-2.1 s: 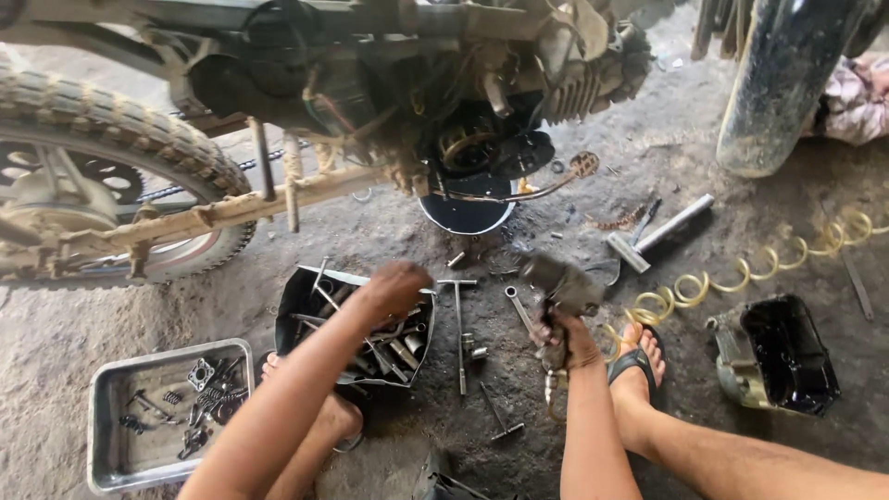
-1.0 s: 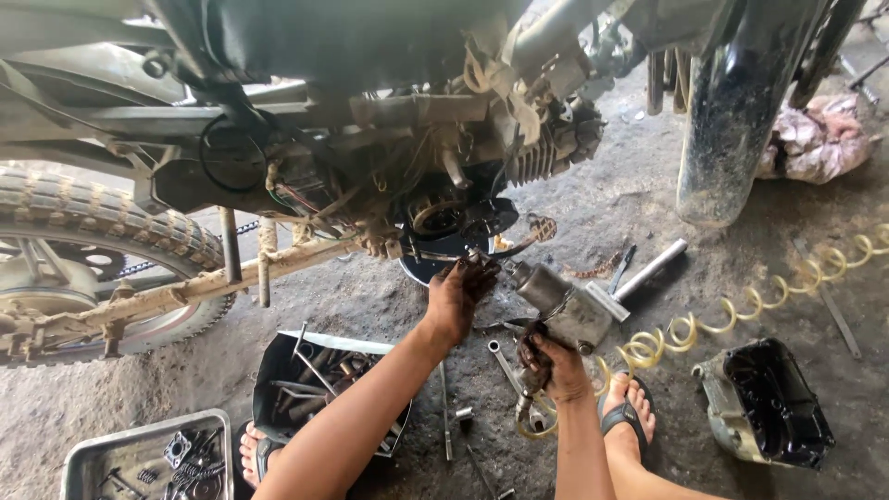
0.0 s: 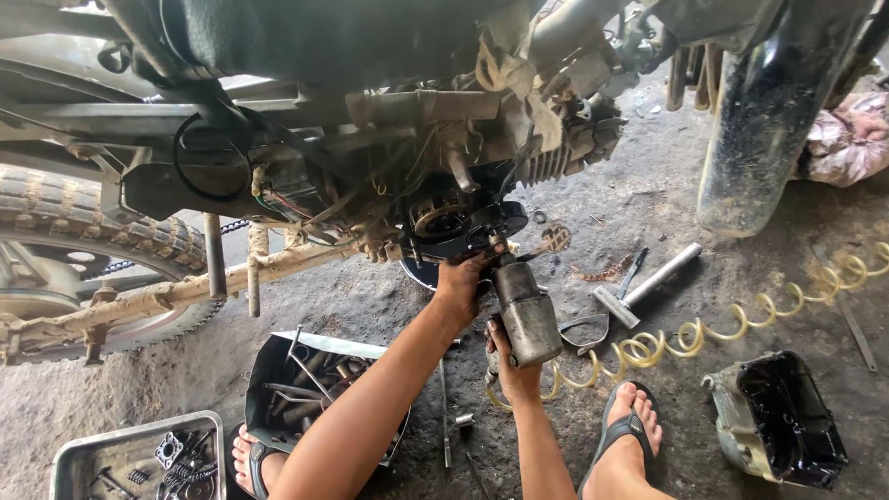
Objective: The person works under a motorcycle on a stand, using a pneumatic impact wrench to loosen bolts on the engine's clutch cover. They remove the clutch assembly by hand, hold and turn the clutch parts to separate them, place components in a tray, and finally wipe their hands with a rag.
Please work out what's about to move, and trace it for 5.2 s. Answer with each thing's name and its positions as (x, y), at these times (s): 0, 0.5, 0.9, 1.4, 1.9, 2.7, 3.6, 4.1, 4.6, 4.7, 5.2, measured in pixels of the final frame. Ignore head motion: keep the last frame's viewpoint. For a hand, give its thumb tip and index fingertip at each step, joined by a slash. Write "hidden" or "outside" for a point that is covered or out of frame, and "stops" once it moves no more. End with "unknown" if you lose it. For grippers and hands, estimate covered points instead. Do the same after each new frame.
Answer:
left hand: (500, 250)/(491, 242) (500, 246)/(493, 240) (499, 242)/(492, 239) (494, 246)/(493, 242) (507, 254)/(489, 253) (534, 270)/(515, 292) (523, 273)/(513, 283) (527, 273)/(515, 286) (523, 277)/(508, 281) (523, 278)/(509, 284) (514, 262)/(498, 277)
right hand: (490, 327)/(492, 324) (489, 324)/(492, 321) (492, 323)/(495, 323) (489, 327)/(491, 330) (496, 328)/(500, 318) (495, 332)/(514, 309) (491, 336)/(516, 309) (496, 335)/(518, 310) (494, 333)/(519, 309) (495, 334)/(521, 309) (496, 343)/(518, 315)

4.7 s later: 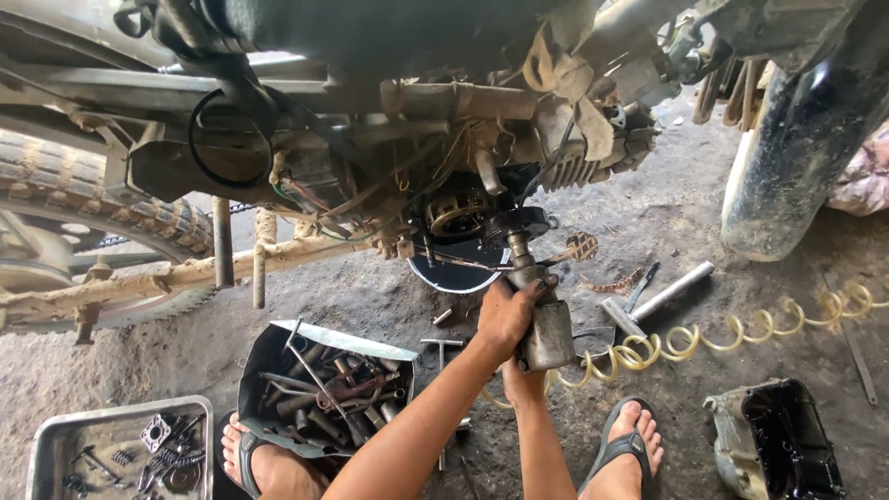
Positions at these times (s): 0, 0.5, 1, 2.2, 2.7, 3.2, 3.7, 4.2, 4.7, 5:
pneumatic impact wrench: (546, 325) (547, 330) (551, 336) (617, 341) (599, 302) (552, 337) (597, 349) (593, 353) (563, 334) (551, 323)
notched steel socket: (517, 244) (521, 252) (525, 254) (576, 269) (556, 240) (479, 298) (426, 351) hidden hidden hidden
short chrome socket: (464, 424) (464, 424) (464, 424) (464, 424) (464, 424) (464, 424) (464, 424) (468, 359) (473, 284) (465, 275)
left hand: (538, 283)/(522, 288) (531, 267)/(511, 280) (514, 246)/(511, 252) (502, 247)/(513, 252) (320, 422)/(330, 398) (392, 362)/(392, 312) (424, 357)/(421, 353) (477, 410)/(476, 409) (468, 282)/(473, 276) (462, 270)/(462, 264)
right hand: (502, 337)/(529, 313) (502, 347)/(525, 318) (512, 337)/(509, 339) (588, 365)/(572, 368) (575, 340)/(565, 348) (538, 372)/(524, 368) (577, 378)/(562, 369) (572, 385)/(556, 376) (535, 363)/(523, 357) (527, 355)/(517, 359)

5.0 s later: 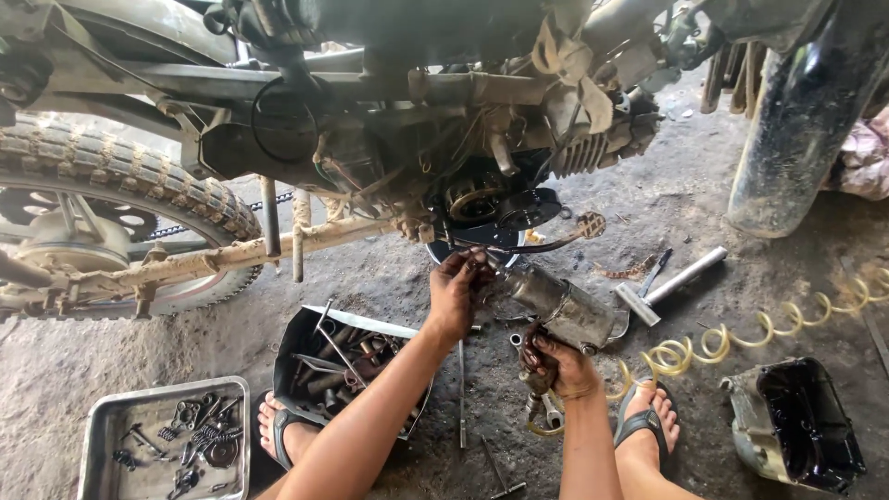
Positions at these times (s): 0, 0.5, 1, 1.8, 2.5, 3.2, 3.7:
pneumatic impact wrench: (564, 310) (531, 295) (511, 289) (510, 297) (511, 294) (508, 295) (512, 288)
short chrome socket: (481, 260) (490, 223) (485, 217) (493, 230) (491, 225) stops
left hand: (478, 256)/(477, 251) (489, 234)/(488, 232) (482, 220)/(479, 211) (453, 223)/(449, 216) (450, 224)/(444, 222) (448, 224)/(444, 221) (471, 230)/(468, 229)
right hand: (541, 339)/(531, 344) (494, 314)/(497, 311) (477, 299)/(477, 300) (481, 312)/(482, 298) (476, 308)/(473, 306) (478, 309)/(476, 305) (481, 301)/(482, 302)

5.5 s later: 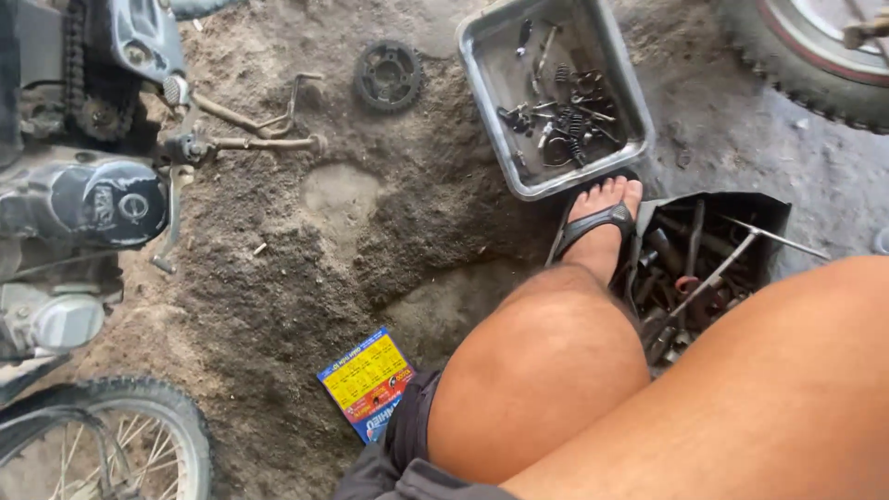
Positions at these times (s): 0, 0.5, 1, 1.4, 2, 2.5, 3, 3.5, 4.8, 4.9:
short chrome socket: hidden hidden (708, 457) (734, 450) stops
left hand: (632, 185)/(617, 173) (709, 222)/(707, 214) (635, 198)/(649, 199) outside outside outside outside outside (804, 464)/(810, 412) (798, 453)/(803, 401)

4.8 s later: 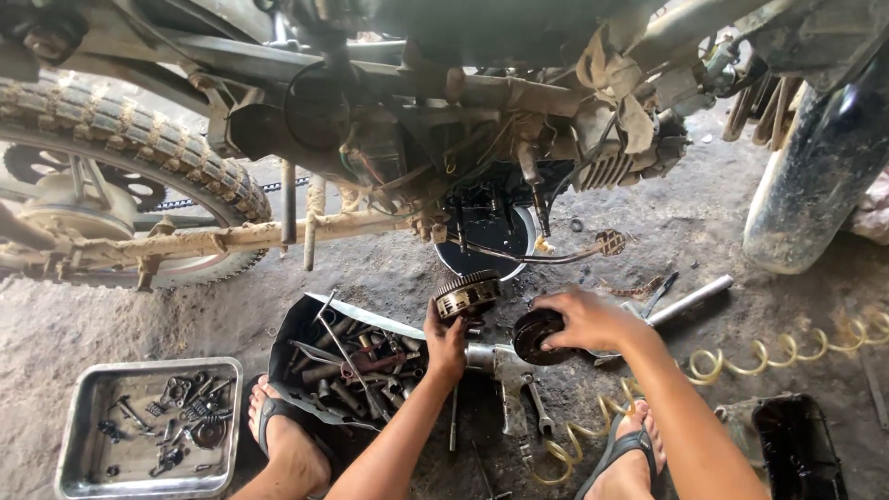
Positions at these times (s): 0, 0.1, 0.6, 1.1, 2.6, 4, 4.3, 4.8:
geared clutch basket: (467, 294) (462, 295) (447, 281) (454, 276) (475, 259) (487, 261) stops
round black rotor drum: (543, 336) (542, 336) (534, 320) (536, 322) (533, 316) (521, 307) stops
left hand: (462, 316)/(436, 294) (458, 315)/(431, 294) (443, 298)/(427, 277) (451, 285)/(433, 275) (460, 275)/(450, 274) (468, 276)/(458, 265) stops
right hand: (547, 349)/(538, 304) (542, 348)/(534, 304) (540, 329)/(534, 289) (544, 332)/(535, 295) (539, 326)/(533, 288) (529, 316)/(526, 282) stops

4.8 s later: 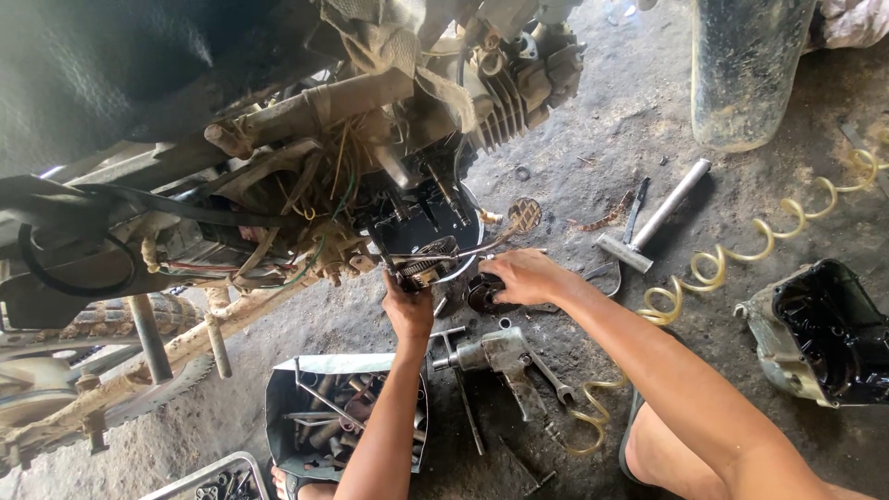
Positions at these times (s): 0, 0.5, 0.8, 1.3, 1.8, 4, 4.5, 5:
geared clutch basket: (428, 264) (435, 282) (435, 285) (412, 309) (276, 452) outside stops
round black rotor drum: (488, 293) (496, 294) (511, 297) (501, 301) (510, 308) hidden (421, 284) (372, 410)
left hand: (421, 281)/(404, 270) (436, 290)/(420, 282) (432, 300)/(420, 286) (404, 332)/(386, 314) outside/(217, 479) outside outside (340, 448)/(322, 408)
right hand: (497, 301)/(481, 268) (504, 304)/(488, 267) (518, 305)/(502, 271) (506, 311)/(489, 273) (507, 313)/(491, 277) unknown

